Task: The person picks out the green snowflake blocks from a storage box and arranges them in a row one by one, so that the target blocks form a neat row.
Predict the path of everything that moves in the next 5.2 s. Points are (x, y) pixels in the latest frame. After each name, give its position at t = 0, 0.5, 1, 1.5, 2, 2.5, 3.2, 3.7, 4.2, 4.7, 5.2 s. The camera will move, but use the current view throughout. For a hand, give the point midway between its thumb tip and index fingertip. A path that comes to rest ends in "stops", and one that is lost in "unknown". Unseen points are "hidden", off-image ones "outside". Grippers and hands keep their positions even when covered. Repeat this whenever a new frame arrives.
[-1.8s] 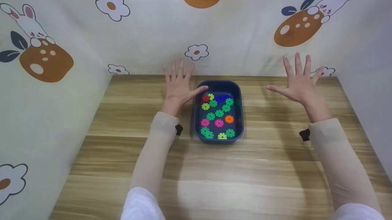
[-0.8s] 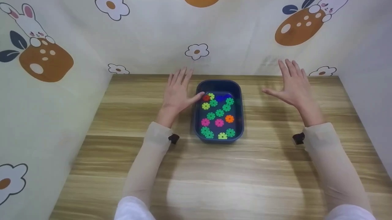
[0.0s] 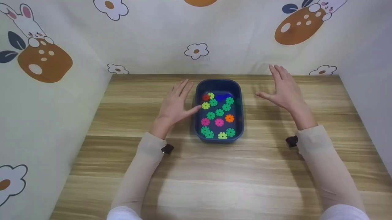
left hand: (194, 96) (194, 104) (194, 114) (194, 119) unknown
right hand: (261, 81) (252, 83) (242, 86) (231, 92) (217, 104) (206, 117) (206, 133) (208, 138) (208, 136) (206, 131) (207, 126)

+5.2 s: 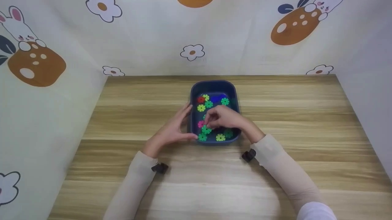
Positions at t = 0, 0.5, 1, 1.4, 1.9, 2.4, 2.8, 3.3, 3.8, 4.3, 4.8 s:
green snowflake block: (206, 130) (210, 123) (213, 114) (216, 109) (219, 104) (224, 97) (229, 90) (237, 84) (244, 83) (248, 84) (250, 87)
right hand: (205, 128) (207, 121) (212, 113) (215, 107) (219, 102) (224, 95) (229, 88) (238, 83) (245, 82) (249, 84) (252, 86)

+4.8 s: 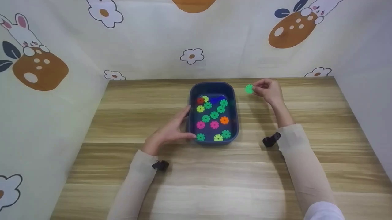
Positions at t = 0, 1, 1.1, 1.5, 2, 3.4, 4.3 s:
green snowflake block: (249, 89) (249, 97) (248, 99) stops
right hand: (251, 89) (250, 98) (250, 99) (249, 100) (249, 98) (248, 92) (238, 90)

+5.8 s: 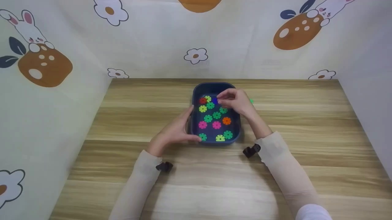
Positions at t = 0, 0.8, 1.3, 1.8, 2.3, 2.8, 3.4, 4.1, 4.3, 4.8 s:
green snowflake block: (203, 137) (203, 137) (203, 137) (203, 137) (203, 137) (203, 136) (203, 137) (202, 131) (202, 128) (204, 120)
right hand: (216, 101) (204, 111) (198, 119) (197, 127) (200, 137) (202, 136) (202, 135) (200, 129) (199, 126) (202, 118)

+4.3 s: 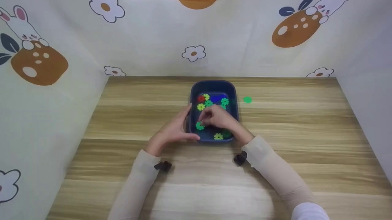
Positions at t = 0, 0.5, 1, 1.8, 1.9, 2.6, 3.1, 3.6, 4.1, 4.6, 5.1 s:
green snowflake block: (200, 126) (202, 118) (205, 112) (212, 102) (214, 101) (224, 93) (233, 90) (242, 88) (251, 88) (255, 92) (257, 95)
right hand: (198, 124) (200, 117) (204, 110) (213, 101) (214, 100) (225, 92) (234, 88) (243, 87) (251, 88) (256, 91) (258, 95)

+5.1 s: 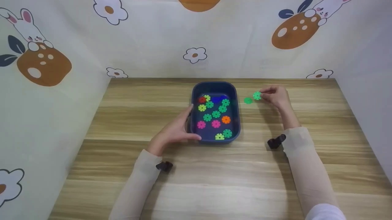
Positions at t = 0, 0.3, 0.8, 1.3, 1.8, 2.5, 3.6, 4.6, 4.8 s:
right hand: (258, 96) (259, 97) (258, 99) (259, 100) (259, 99) (260, 96) (252, 90) (235, 88) (231, 89)

